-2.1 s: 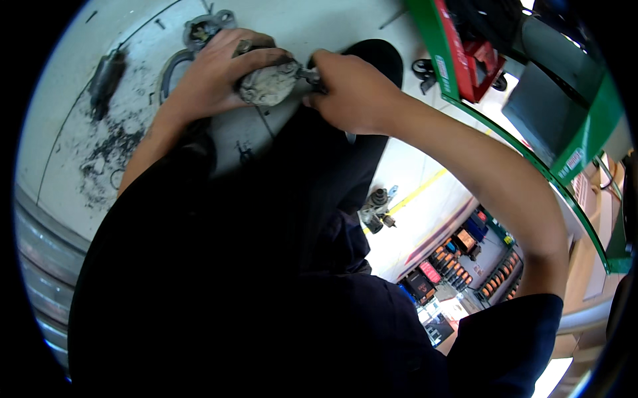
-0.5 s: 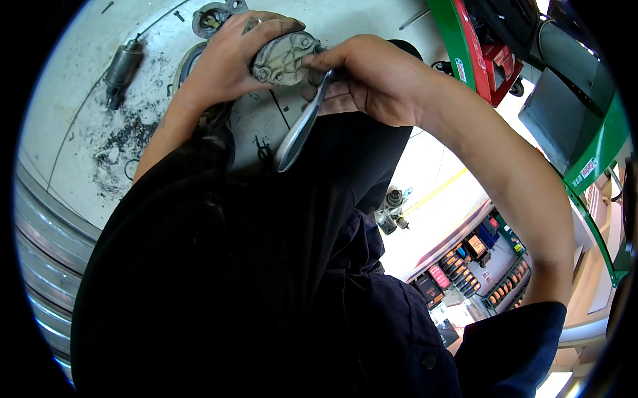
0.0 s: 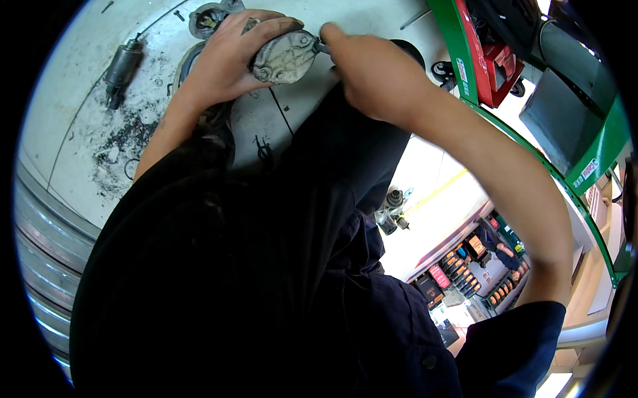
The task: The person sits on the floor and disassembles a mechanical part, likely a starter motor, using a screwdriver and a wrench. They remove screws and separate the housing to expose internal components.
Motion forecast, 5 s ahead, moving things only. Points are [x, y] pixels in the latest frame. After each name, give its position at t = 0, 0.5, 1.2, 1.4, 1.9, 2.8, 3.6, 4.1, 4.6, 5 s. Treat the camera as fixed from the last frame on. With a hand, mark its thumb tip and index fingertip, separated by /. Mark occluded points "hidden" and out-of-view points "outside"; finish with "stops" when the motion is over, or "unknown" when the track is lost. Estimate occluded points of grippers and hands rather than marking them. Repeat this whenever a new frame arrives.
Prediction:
grey metal starter motor: [263, 45] [253, 35] [256, 37] [261, 40] [249, 36] [254, 34] [240, 45] [239, 46] [239, 40] [245, 35]
chrome ratchet wrench: [330, 53] [321, 32] [337, 65] [328, 91] [325, 86] [323, 88] [316, 96] [312, 101] [327, 78] [316, 35]
left hand: [278, 71]/[297, 21] [258, 60]/[266, 10] [264, 61]/[276, 14] [264, 62]/[281, 17] [258, 59]/[267, 9] [256, 53]/[272, 8] [262, 62]/[272, 28] [268, 58]/[289, 34] [267, 53]/[287, 20] [273, 57]/[293, 14]
right hand: [330, 65]/[331, 43] [348, 32]/[346, 17] [330, 53]/[333, 39] [319, 67]/[327, 48] [337, 30]/[338, 20] [321, 35]/[324, 33] [322, 60]/[312, 41] [316, 64]/[324, 55] [319, 49]/[326, 40] [311, 38]/[323, 25]

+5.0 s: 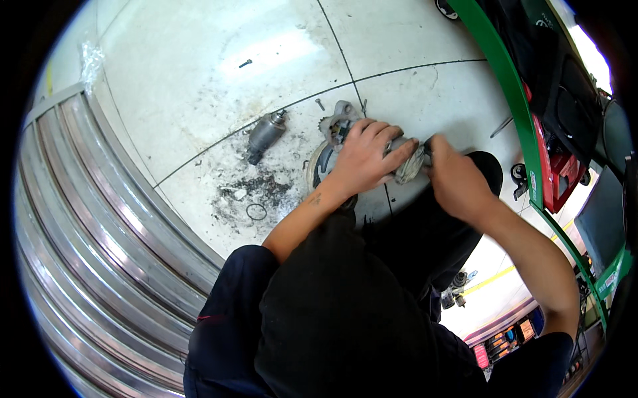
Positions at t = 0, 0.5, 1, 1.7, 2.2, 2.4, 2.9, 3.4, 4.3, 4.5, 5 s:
grey metal starter motor: [377, 144] [373, 148] [373, 148] [367, 148] [365, 151] [373, 147] [371, 144] stops
chrome ratchet wrench: [430, 159] [438, 183] [436, 165] [427, 199] [422, 201] [421, 202] [428, 196] [434, 190] [428, 142] [439, 170] [430, 147]
left hand: [394, 165]/[416, 141] [389, 165]/[412, 143] [389, 166]/[410, 143] [387, 165]/[403, 144] [386, 168]/[403, 147] [386, 165]/[406, 142] [389, 162]/[409, 137] [389, 166]/[410, 135] [392, 168]/[411, 132] [388, 167]/[410, 132] [388, 165]/[404, 136]
right hand: [426, 162]/[435, 149] [435, 146]/[434, 152] [427, 153]/[432, 149] [421, 153]/[418, 140] [416, 148]/[410, 130] [421, 148]/[414, 131] [429, 130]/[416, 117] [429, 134]/[420, 121] [429, 124]/[408, 111] [429, 128]/[416, 116] [428, 124]/[416, 110]

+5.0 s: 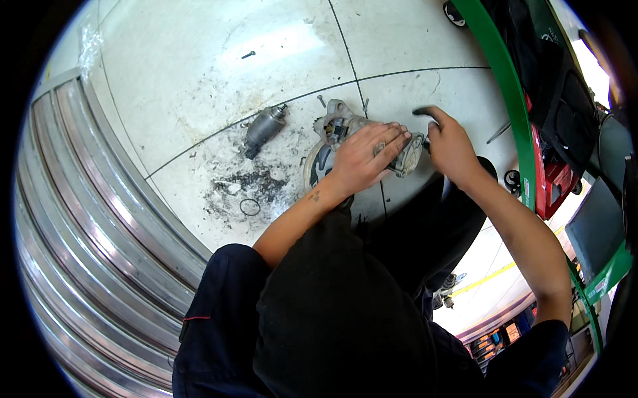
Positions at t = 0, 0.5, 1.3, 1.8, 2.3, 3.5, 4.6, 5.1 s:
grey metal starter motor: [371, 139] [368, 143] [359, 150] [348, 167] [345, 162] [366, 145] [362, 139] [360, 140]
chrome ratchet wrench: [430, 149] [436, 190] [431, 163] [414, 210] [444, 181] [402, 225] [412, 211] [407, 213]
left hand: [386, 165]/[405, 137] [385, 166]/[404, 140] [369, 172]/[384, 150] [358, 184]/[364, 185] [364, 187]/[375, 182] [388, 175]/[410, 162] [388, 164]/[406, 151] [389, 164]/[408, 152]
right hand: [429, 127]/[418, 112] [422, 143]/[412, 122] [414, 156]/[410, 129] [407, 167]/[398, 184] [438, 197]/[423, 177] [422, 185]/[403, 199] [408, 194]/[413, 187] [412, 195]/[413, 175]

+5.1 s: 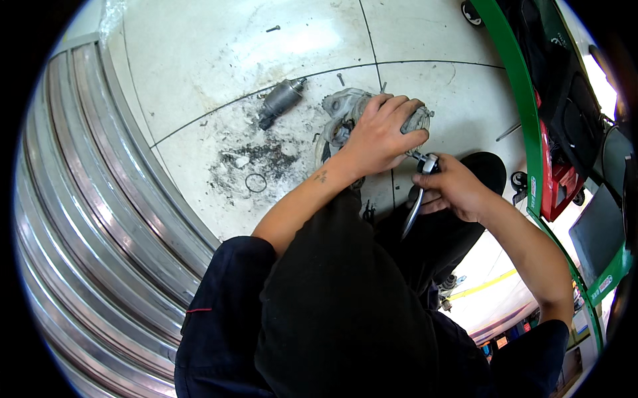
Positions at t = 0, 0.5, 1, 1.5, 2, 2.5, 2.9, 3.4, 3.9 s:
chrome ratchet wrench: [419, 197] [418, 202] [447, 150] hidden hidden hidden hidden hidden hidden
left hand: [403, 145]/[423, 133] [402, 148]/[423, 136] [404, 148]/[425, 130] [404, 148]/[425, 130] [406, 151]/[425, 129] [407, 154]/[423, 131] [406, 155]/[424, 132] [405, 161]/[423, 134] [405, 163]/[422, 135]
right hand: [425, 179]/[426, 160] [417, 181]/[415, 171] [439, 156]/[447, 144] [423, 144]/[418, 160] [420, 146]/[419, 155] [423, 153]/[427, 148] [417, 149]/[420, 153] [422, 149]/[421, 162] [420, 150]/[421, 162]

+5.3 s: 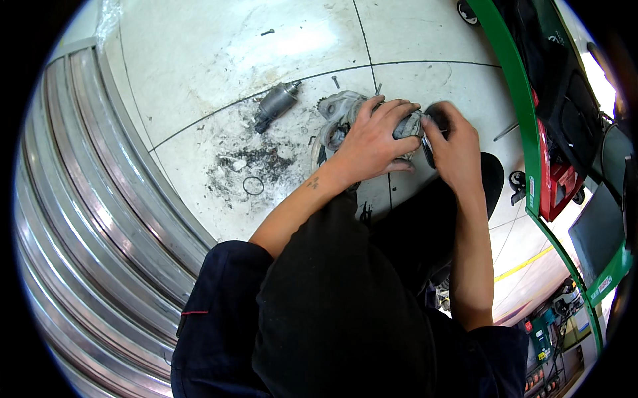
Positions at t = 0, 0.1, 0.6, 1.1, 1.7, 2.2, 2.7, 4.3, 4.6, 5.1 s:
long thin through bolt: [424, 116] [426, 117] [431, 127] [434, 123] [448, 60] stops
left hand: [408, 169]/[415, 142] [409, 168]/[415, 142] [408, 171]/[416, 147] [410, 165]/[419, 141] [403, 156]/[421, 137] stops
right hand: [429, 112]/[432, 119] [441, 110]/[438, 109] [432, 128]/[437, 118] [434, 122]/[441, 123] [446, 128]/[445, 135] [420, 150]/[420, 157] [422, 147]/[419, 156] [423, 148]/[423, 157] [430, 142]/[428, 148] [426, 148]/[432, 147]

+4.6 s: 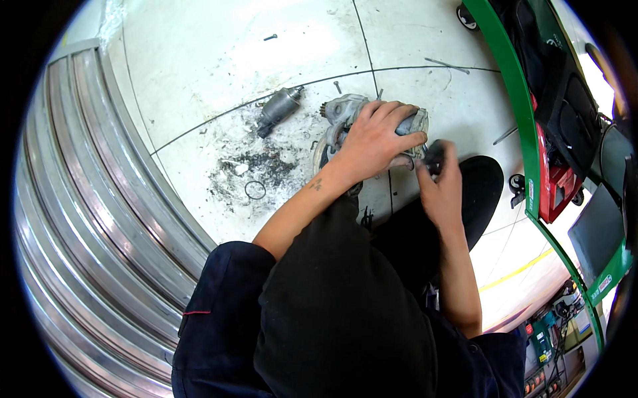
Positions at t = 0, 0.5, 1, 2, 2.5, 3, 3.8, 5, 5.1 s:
long thin through bolt: [425, 149] [427, 153] [427, 147] [425, 147] [427, 148] [426, 147] [426, 146] [440, 93] [424, 91]
left hand: [404, 161]/[422, 138] [403, 161]/[423, 137] [404, 161]/[422, 137] [403, 161]/[422, 135] [405, 162]/[422, 136] [405, 162]/[421, 136] [405, 163]/[422, 136] [393, 146]/[418, 125] [390, 145]/[416, 119]
right hand: [431, 146]/[429, 152] [427, 153]/[432, 151] [422, 151]/[423, 162] [420, 164]/[424, 163] [422, 149]/[426, 145] [421, 154]/[426, 149] [422, 160]/[427, 154] [456, 110]/[456, 110] [442, 103]/[452, 94]

